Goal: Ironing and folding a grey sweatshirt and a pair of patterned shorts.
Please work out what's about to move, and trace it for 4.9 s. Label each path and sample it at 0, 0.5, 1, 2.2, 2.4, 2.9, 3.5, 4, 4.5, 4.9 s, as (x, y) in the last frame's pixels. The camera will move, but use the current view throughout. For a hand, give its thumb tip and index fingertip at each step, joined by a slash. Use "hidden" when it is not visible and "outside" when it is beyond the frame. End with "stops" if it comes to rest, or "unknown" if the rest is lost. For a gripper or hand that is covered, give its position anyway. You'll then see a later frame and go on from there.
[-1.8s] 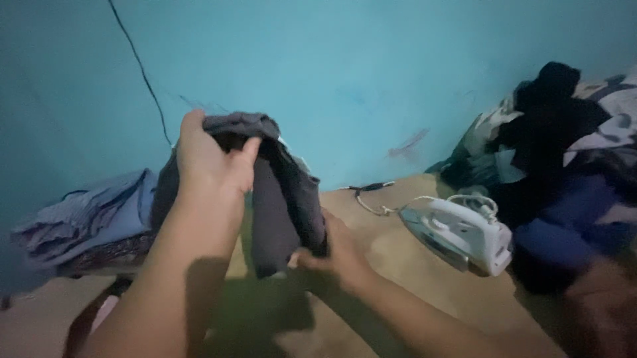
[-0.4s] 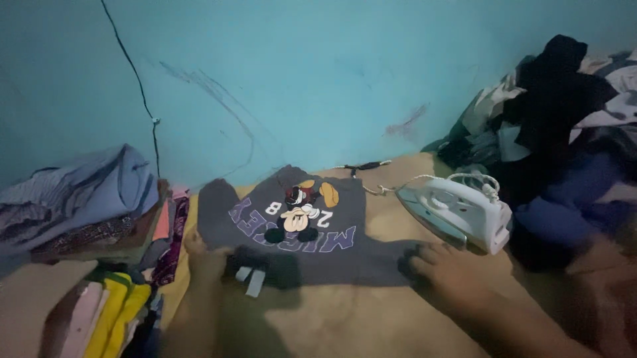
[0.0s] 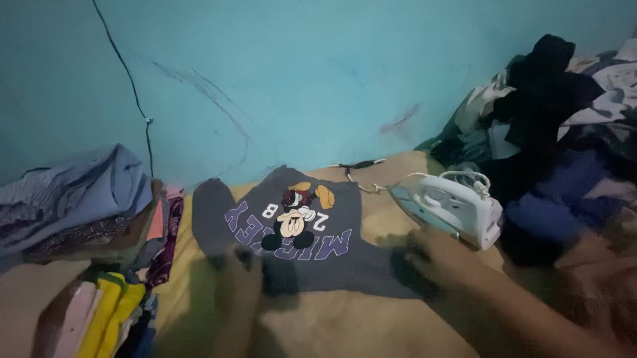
grey Mickey Mouse sweatshirt: (297, 237) (303, 234) (304, 236) (307, 234) (310, 235) (311, 236) (302, 237) (306, 228) stops
white and light blue corded iron: (450, 210) (450, 210) (450, 210) (450, 210) (450, 210) (450, 210) (450, 210) (452, 211) (437, 274) (431, 279)
left hand: (256, 254)/(232, 248) (289, 265)/(264, 242) (293, 269)/(261, 239) (295, 274)/(269, 232) (312, 269)/(293, 233) (405, 309)/(381, 254) (378, 290)/(358, 240) (285, 257)/(269, 256) (295, 269)/(273, 250) (292, 278)/(276, 254)
right hand: (411, 265)/(416, 259) (434, 268)/(449, 257) (446, 275)/(456, 268) (458, 274)/(455, 252) (444, 279)/(443, 263) (458, 296)/(453, 272) (429, 254)/(425, 244) (428, 187)/(447, 154) (410, 264)/(408, 240) (407, 267)/(409, 246)

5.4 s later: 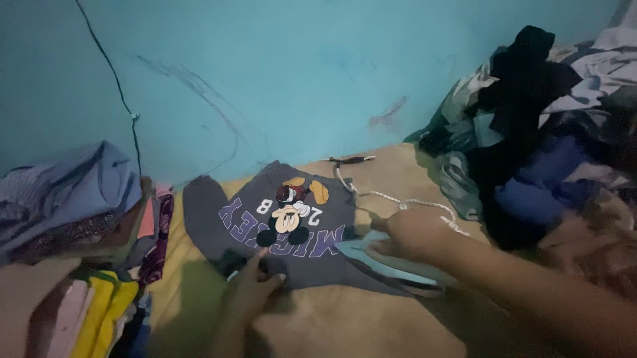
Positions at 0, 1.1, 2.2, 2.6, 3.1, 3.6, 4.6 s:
white and light blue corded iron: (400, 264) (376, 273) (377, 250) (361, 219) (373, 216) (425, 221) (451, 223)
left hand: (283, 277)/(264, 250) (263, 291)/(251, 257) (300, 252)/(288, 237) (331, 271)/(308, 245) (330, 271)/(311, 246) (324, 282)/(328, 270) (115, 166)/(96, 127)
right hand: (377, 251)/(379, 230) (359, 269)/(359, 244) (356, 231)/(363, 215) (344, 196)/(344, 187) (354, 191)/(358, 181) (408, 194)/(415, 181) (365, 158)/(368, 161)

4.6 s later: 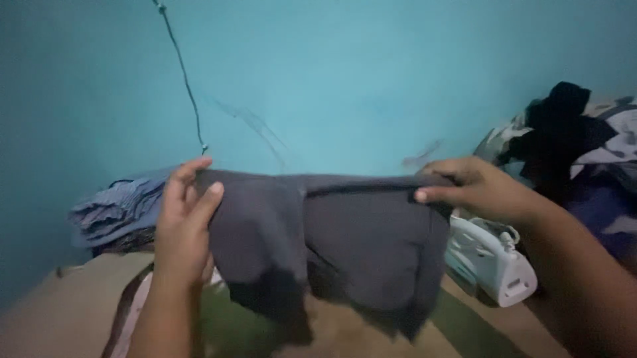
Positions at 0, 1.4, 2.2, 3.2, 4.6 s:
grey Mickey Mouse sweatshirt: (328, 244) (362, 286) (352, 286) (366, 287) (366, 287)
white and light blue corded iron: (488, 261) (476, 255) (386, 296) (390, 252) (488, 265)
left hand: (221, 184)/(212, 155) (296, 272)/(281, 266) (285, 278)/(272, 269) (313, 253)/(306, 240) (317, 254)/(305, 238)
right hand: (410, 194)/(412, 198) (458, 230)/(473, 201) (368, 286)/(362, 273) (374, 237)/(369, 224) (468, 238)/(474, 224)

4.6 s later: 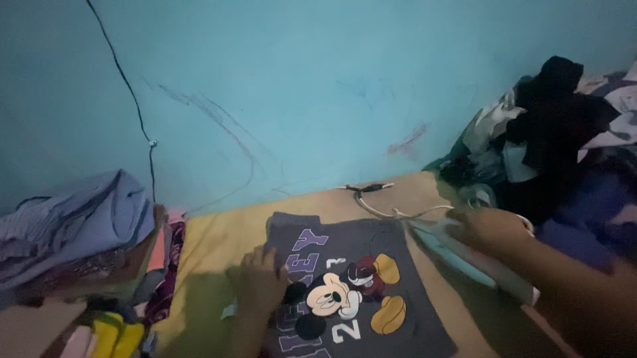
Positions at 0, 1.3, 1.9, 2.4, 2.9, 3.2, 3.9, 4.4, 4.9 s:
grey Mickey Mouse sweatshirt: (346, 293) (251, 125) (307, 274) (317, 286) (300, 285) stops
white and light blue corded iron: (472, 259) (478, 256) (478, 256) (478, 256) (468, 257) (433, 266) (312, 296) (309, 303) (376, 291)
left hand: (286, 264)/(271, 246) (174, 164)/(170, 150) (229, 341)/(239, 332) outside/(251, 331) (253, 330)/(231, 300) (251, 327)/(234, 310) (242, 335)/(226, 320) (241, 335)/(224, 323) (237, 333)/(222, 326)
right hand: (453, 233)/(457, 217) (384, 173)/(380, 143) (407, 323)/(403, 320) (423, 319)/(403, 314) (440, 232)/(458, 203) (419, 244)/(425, 242) (299, 285)/(309, 260) (298, 294)/(309, 272) (361, 281)/(375, 262)

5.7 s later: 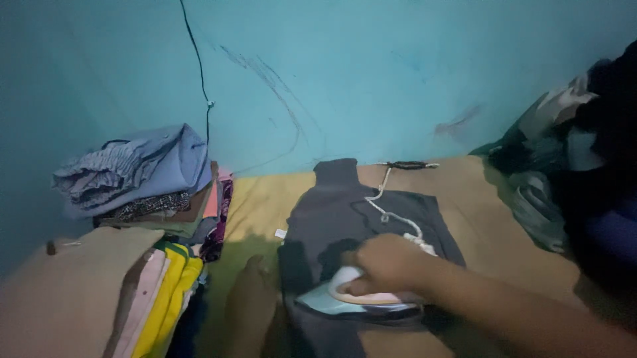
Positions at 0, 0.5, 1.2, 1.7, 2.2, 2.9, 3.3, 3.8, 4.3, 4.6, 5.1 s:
white and light blue corded iron: (360, 296) (364, 269) (352, 263) (414, 221) (398, 201) (355, 197) (402, 201) (441, 244) (431, 306) (392, 313) (367, 306)
left hand: (270, 273)/(259, 262) (283, 276)/(274, 264) (287, 299)/(284, 259) (325, 260)/(314, 234) (353, 257)/(329, 232) (352, 253)/(324, 229) (350, 254)/(323, 228) (342, 252)/(322, 230) (305, 239)/(307, 236) (282, 240)/(286, 241) (286, 252)/(290, 251)
right hand: (343, 294)/(359, 276) (342, 266)/(363, 253) (326, 250)/(339, 236) (391, 204)/(402, 192) (386, 191)/(395, 177) (340, 185)/(346, 166) (383, 191)/(397, 180) (421, 236)/(446, 223) (423, 307)/(419, 283) (368, 309)/(375, 284) (344, 301)/(349, 274)

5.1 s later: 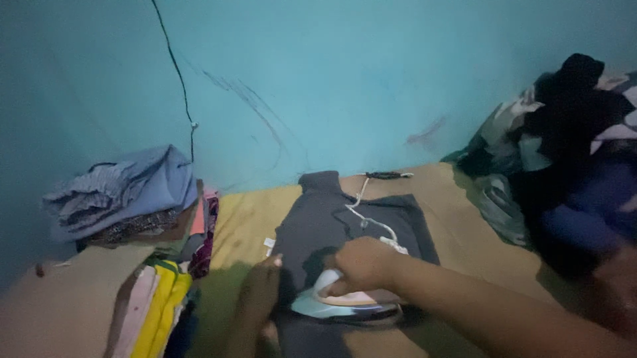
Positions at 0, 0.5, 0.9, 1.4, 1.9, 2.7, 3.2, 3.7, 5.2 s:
grey Mickey Mouse sweatshirt: (340, 257) (340, 257) (340, 257) (340, 257) (340, 257) (357, 238) stops
white and light blue corded iron: (348, 298) (401, 222) (429, 226) (504, 241) (518, 242) stops
left hand: (274, 259)/(278, 259) (284, 263)/(280, 261) (284, 263)/(284, 255) (269, 274)/(284, 262) (286, 319)/(312, 288) (296, 246)/(296, 252) (305, 243)/(308, 232) (312, 253)/(311, 243) (305, 286)/(314, 263)
right hand: (328, 297)/(333, 274) (385, 212)/(397, 201) (406, 203)/(420, 188) (483, 221)/(492, 212) (446, 316)/(425, 284) (424, 258)/(430, 251) (343, 288)/(355, 296) (374, 208)/(376, 207) (425, 287)/(404, 266)

